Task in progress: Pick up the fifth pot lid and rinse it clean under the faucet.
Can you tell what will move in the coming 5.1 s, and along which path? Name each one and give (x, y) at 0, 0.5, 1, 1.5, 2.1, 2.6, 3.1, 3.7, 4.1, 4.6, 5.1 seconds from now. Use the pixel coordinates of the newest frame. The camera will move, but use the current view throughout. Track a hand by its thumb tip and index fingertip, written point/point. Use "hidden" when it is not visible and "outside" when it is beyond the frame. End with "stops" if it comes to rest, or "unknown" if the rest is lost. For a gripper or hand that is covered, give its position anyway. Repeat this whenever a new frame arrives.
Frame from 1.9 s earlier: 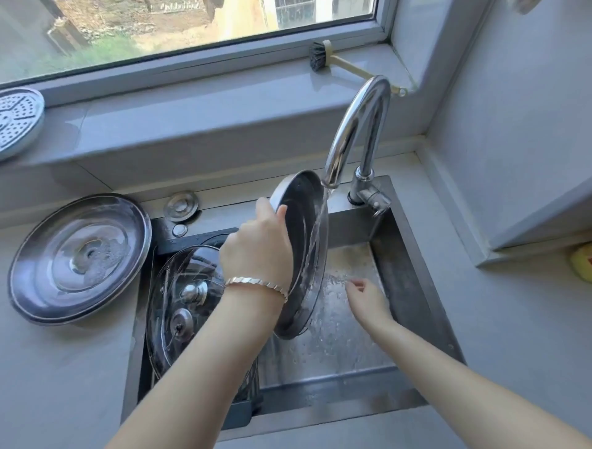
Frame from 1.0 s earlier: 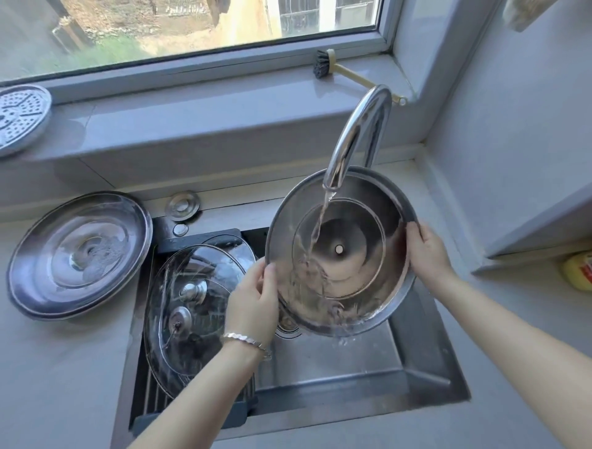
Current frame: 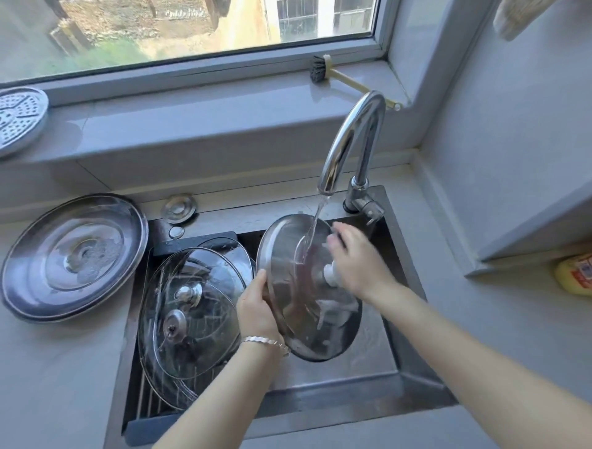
steel pot lid with white knob: (310, 287) (307, 273) (270, 257) (296, 280) (284, 276) (269, 263) (255, 250) (308, 295) (276, 271) (318, 255) (354, 288)
left hand: (267, 268)/(287, 273) (248, 256)/(270, 265) (195, 246)/(220, 263) (222, 255)/(249, 273) (215, 251)/(244, 271) unknown
right hand: (328, 235)/(330, 229) (251, 245)/(273, 210) (301, 245)/(299, 225) (294, 226)/(311, 247) (295, 228)/(300, 247) (248, 276)/(263, 238) (279, 255)/(304, 227) (280, 224)/(272, 206) (354, 252)/(343, 257) (361, 200)/(356, 198) (385, 227)/(389, 244)

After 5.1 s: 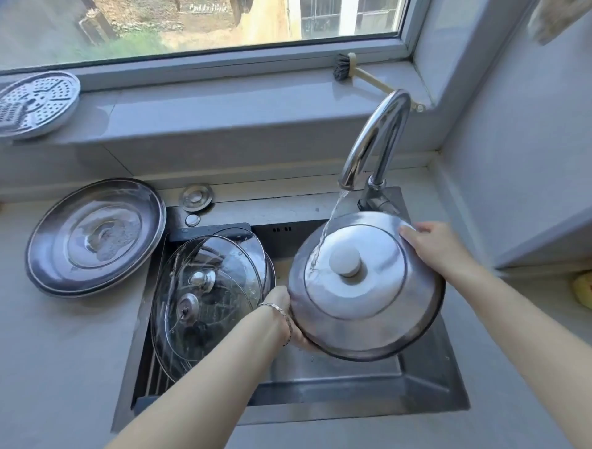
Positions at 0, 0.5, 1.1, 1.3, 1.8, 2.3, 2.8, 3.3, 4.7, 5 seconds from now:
steel pot lid with white knob: (365, 285) (342, 281) (330, 281) (354, 262) (351, 288) (324, 277) (312, 280) (361, 317) (180, 271) (190, 272)
left hand: (302, 293)/(322, 301) (277, 231)/(286, 256) (260, 232)/(261, 228) (272, 249)/(303, 255) (282, 262)/(289, 268) (298, 251)/(298, 244) (309, 273)/(307, 277) (279, 305)/(289, 320) (145, 317)/(153, 306) (142, 303)/(145, 302)
right hand: (401, 227)/(403, 245) (392, 279)/(366, 290) (403, 247)/(373, 257) (412, 193)/(392, 210) (404, 253)/(402, 262) (370, 228)/(372, 220) (308, 325)/(313, 312) (365, 276)/(367, 273) (199, 244)/(201, 249) (201, 246)/(233, 236)

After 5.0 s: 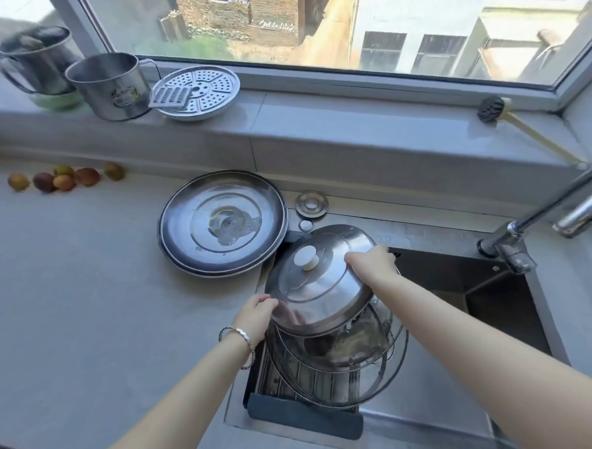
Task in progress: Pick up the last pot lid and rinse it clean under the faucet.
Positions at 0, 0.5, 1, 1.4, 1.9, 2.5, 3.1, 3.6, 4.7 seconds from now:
steel pot lid with white knob: (320, 279) (316, 274) (510, 292) stops
large steel pot lid with black knob: (223, 223) (223, 223) (326, 220) (455, 328) (488, 326) (481, 312) (484, 306) (500, 311) (469, 299)
chrome faucet handle: (520, 261) (520, 261) (520, 261) (520, 261) (528, 264) (525, 260) (572, 263) (572, 263) (537, 261)
left hand: (271, 299)/(273, 298) (230, 264)/(227, 261) (266, 266)/(267, 253) (374, 301)/(383, 300) (413, 276)/(417, 281) (404, 269)/(412, 290) (407, 266)/(415, 287) (420, 270)/(426, 290) (397, 256)/(401, 274)
right hand: (350, 257)/(372, 253) (345, 258)/(348, 237) (456, 230)/(434, 238) (533, 317)/(522, 327) (532, 266)/(520, 290) (521, 269)/(514, 267) (498, 271)/(514, 251) (461, 328)/(438, 274) (517, 260)/(510, 279)

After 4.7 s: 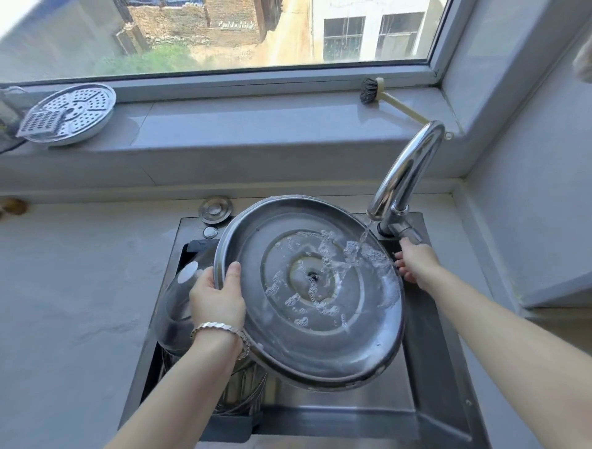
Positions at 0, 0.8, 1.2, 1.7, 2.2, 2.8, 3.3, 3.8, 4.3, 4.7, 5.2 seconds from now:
large steel pot lid with black knob: (310, 290) (327, 291) (333, 303) (337, 310) (333, 306) (311, 280) (311, 280) (345, 320) (408, 346) (346, 330) (343, 314)
left hand: (233, 258)/(239, 275) (256, 259)/(260, 281) (255, 268)/(261, 288) (255, 268)/(257, 295) (262, 268)/(265, 293) (227, 248)/(232, 287) (228, 248)/(233, 284) (284, 283)/(283, 290) (368, 314)/(360, 330) (279, 267)/(286, 306) (255, 271)/(280, 305)
right hand: (401, 237)/(395, 257) (296, 305)/(309, 260) (279, 312)/(276, 262) (293, 257)/(296, 224) (340, 252)/(370, 234) (324, 269)/(336, 230) (277, 346)/(264, 300) (348, 406)/(327, 332) (394, 325)/(362, 312) (344, 254)/(354, 232) (280, 284)/(284, 243)

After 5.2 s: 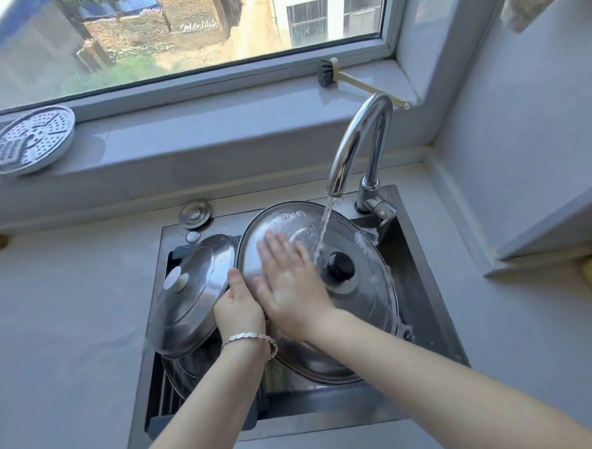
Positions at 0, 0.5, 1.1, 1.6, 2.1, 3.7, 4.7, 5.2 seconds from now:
large steel pot lid with black knob: (319, 292) (317, 299) (309, 279) (308, 271) (272, 251) (354, 303) (373, 307) (385, 304)
left hand: (230, 264)/(258, 292) (240, 261)/(258, 301) (232, 247)/(246, 289) (218, 247)/(249, 276) (183, 251)/(222, 267) (284, 295)/(286, 313) (339, 257)/(340, 265) (302, 314)/(319, 325)
right hand: (254, 272)/(256, 233) (270, 225)/(288, 201) (256, 211)/(273, 187) (240, 245)/(237, 212) (293, 279)/(320, 241) (419, 272)/(427, 266) (365, 289)/(345, 267) (437, 252)/(428, 237)

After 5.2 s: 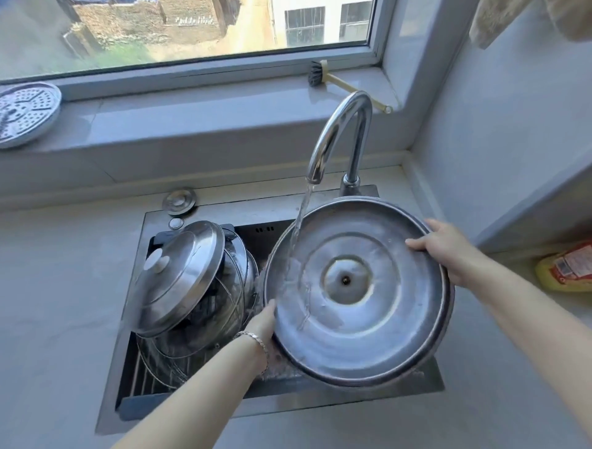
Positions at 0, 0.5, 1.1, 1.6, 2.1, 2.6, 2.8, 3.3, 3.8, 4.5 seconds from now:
large steel pot lid with black knob: (357, 291) (280, 279) (346, 266) (270, 281) (276, 276) (319, 277) (352, 292) (366, 293) (345, 305) (119, 312)
left hand: (279, 298)/(295, 311) (202, 229)/(213, 247) (260, 266)/(262, 288) (206, 231)/(194, 257) (224, 227)/(209, 247) (277, 224)/(280, 241) (274, 257)/(273, 262) (254, 314)/(261, 320) (232, 327)/(239, 332) (85, 332)/(87, 325)
right hand: (406, 244)/(400, 230) (351, 267)/(335, 275) (394, 190)/(400, 214) (358, 245)/(369, 232) (329, 227)/(333, 216) (310, 269)/(319, 272) (335, 253)/(339, 255) (334, 240)/(341, 247) (313, 251)/(323, 265) (145, 226)/(137, 242)

